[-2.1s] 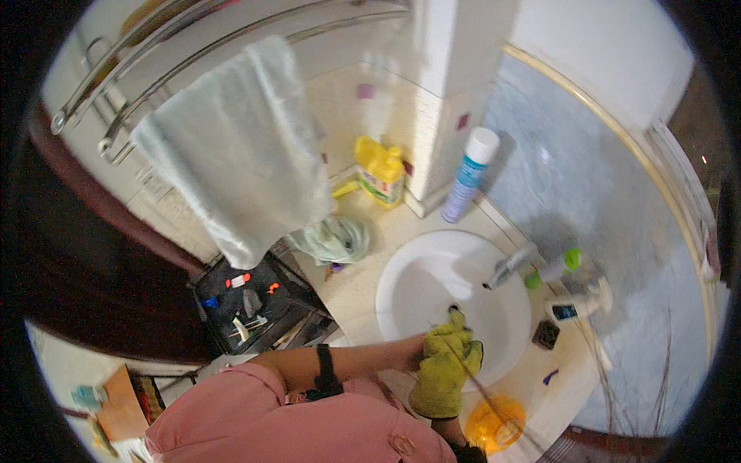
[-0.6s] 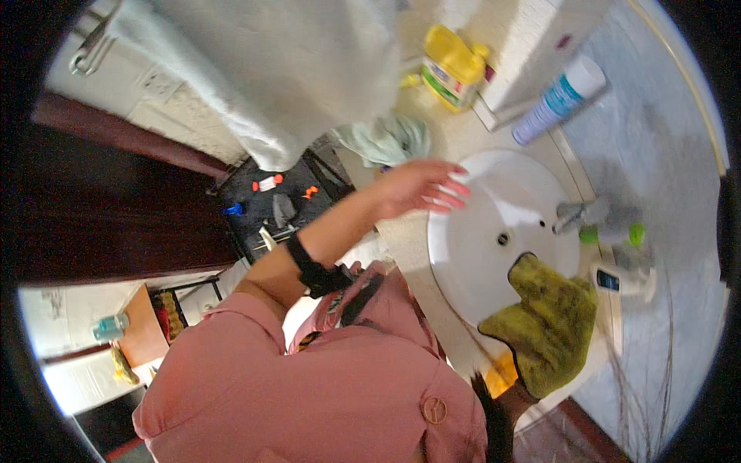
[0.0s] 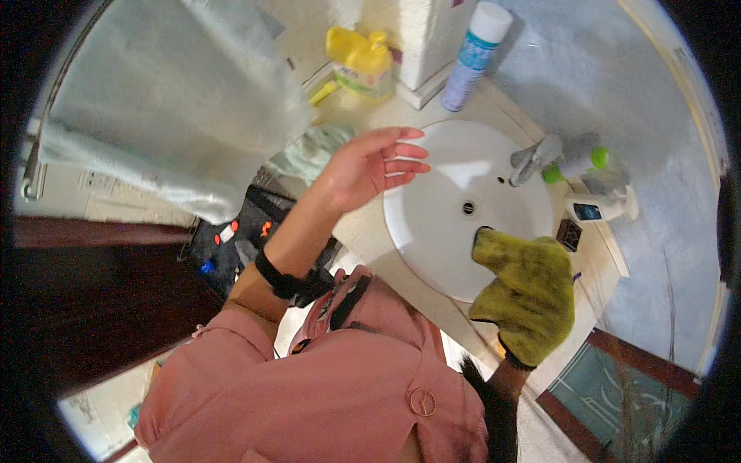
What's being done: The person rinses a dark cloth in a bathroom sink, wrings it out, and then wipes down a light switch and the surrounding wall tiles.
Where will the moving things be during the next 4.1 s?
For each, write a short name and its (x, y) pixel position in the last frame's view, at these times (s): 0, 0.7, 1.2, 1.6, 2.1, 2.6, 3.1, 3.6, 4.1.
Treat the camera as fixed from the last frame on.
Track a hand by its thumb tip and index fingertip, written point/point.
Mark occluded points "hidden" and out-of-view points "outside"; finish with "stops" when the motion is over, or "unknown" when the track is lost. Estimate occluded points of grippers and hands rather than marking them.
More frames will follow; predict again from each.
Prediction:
yellow-green cleaning cloth: (527, 294) (457, 260) (502, 259) (514, 275) (453, 271) (519, 337) outside outside outside
left hand: (393, 130)/(419, 136) (553, 184)/(564, 197) (480, 252)/(507, 252) (446, 220)/(460, 207) (449, 278)/(460, 269) (440, 236)/(455, 218) (449, 305)/(468, 292) outside outside
right hand: (543, 290)/(552, 272) (467, 229)/(455, 204) (482, 252)/(504, 229) (503, 269)/(514, 243) (441, 256)/(456, 232) (500, 328)/(513, 312) outside outside outside

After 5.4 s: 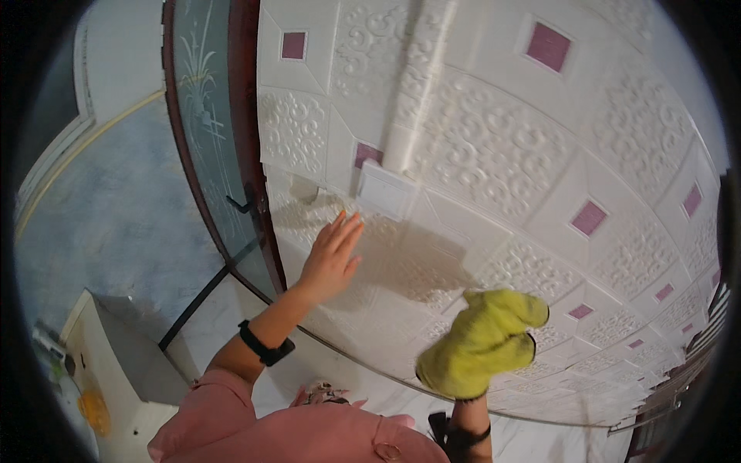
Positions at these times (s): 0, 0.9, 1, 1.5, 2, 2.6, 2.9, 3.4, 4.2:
yellow-green cleaning cloth: (480, 341) (430, 254) (425, 250) (407, 247) (419, 253) (406, 249) (399, 248) (404, 251) (385, 237)
left hand: (357, 258)/(362, 226) (363, 241)/(371, 217) (360, 243)/(370, 219) (320, 234)/(322, 213) (302, 231)/(303, 213) (303, 231)/(304, 214) (310, 238)/(313, 220) (307, 241)/(310, 223) (310, 250)/(314, 231)
right hand: (486, 313)/(471, 301) (405, 253)/(413, 224) (394, 250)/(401, 220) (384, 251)/(389, 223) (405, 254)/(411, 226) (396, 245)/(403, 217) (392, 243)/(399, 216) (397, 244)/(405, 217) (376, 238)/(383, 210)

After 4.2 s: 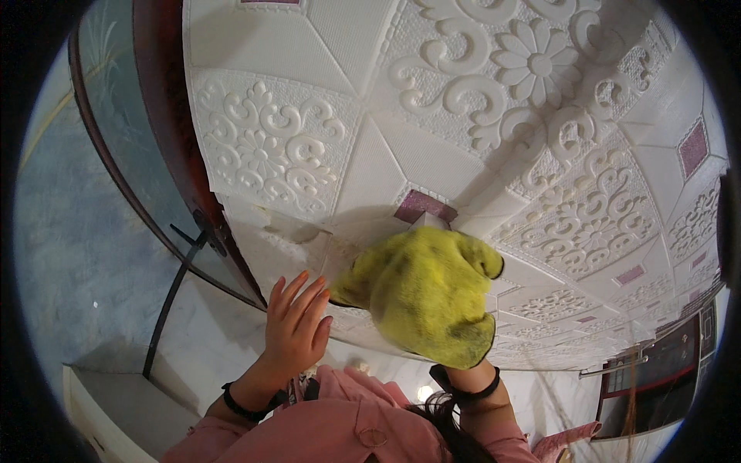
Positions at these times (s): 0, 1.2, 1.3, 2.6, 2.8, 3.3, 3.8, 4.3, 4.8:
yellow-green cleaning cloth: (426, 292) (453, 302) (458, 306) (456, 318) (441, 313) (453, 331) hidden hidden hidden
left hand: (326, 318)/(327, 295) (323, 312)/(325, 287) (319, 313)/(320, 287) (334, 321)/(338, 297) (339, 324)/(346, 301) (326, 331)/(332, 307) (332, 334)/(335, 310) stops
right hand: (411, 292)/(417, 254) (446, 300)/(457, 265) (462, 306)/(475, 271) (442, 320)/(457, 286) (431, 321)/(444, 285) (442, 326)/(460, 292) unknown

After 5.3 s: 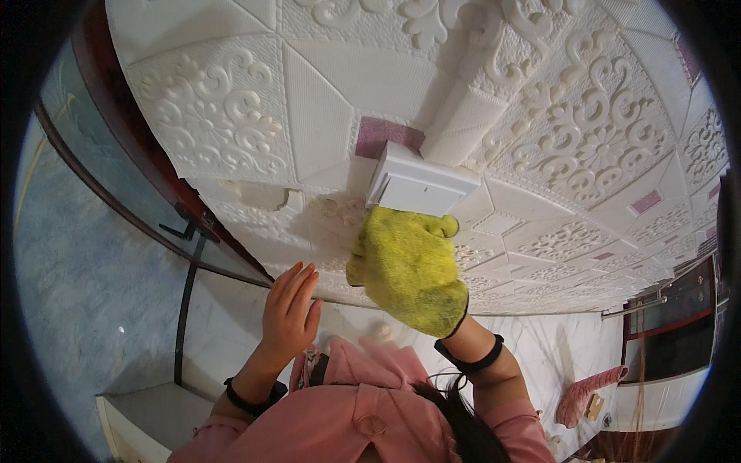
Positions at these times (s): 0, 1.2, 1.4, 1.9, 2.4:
yellow-green cleaning cloth: (410, 269) (406, 268) (408, 267) (430, 265) (431, 269)
left hand: (315, 303)/(314, 277) (315, 296)/(315, 268) (323, 297)/(323, 270) (343, 314)/(343, 287) (322, 311)/(319, 284)
right hand: (387, 267)/(386, 222) (386, 264)/(387, 249) (410, 268)/(408, 253) (407, 258)/(405, 241) (413, 266)/(411, 248)

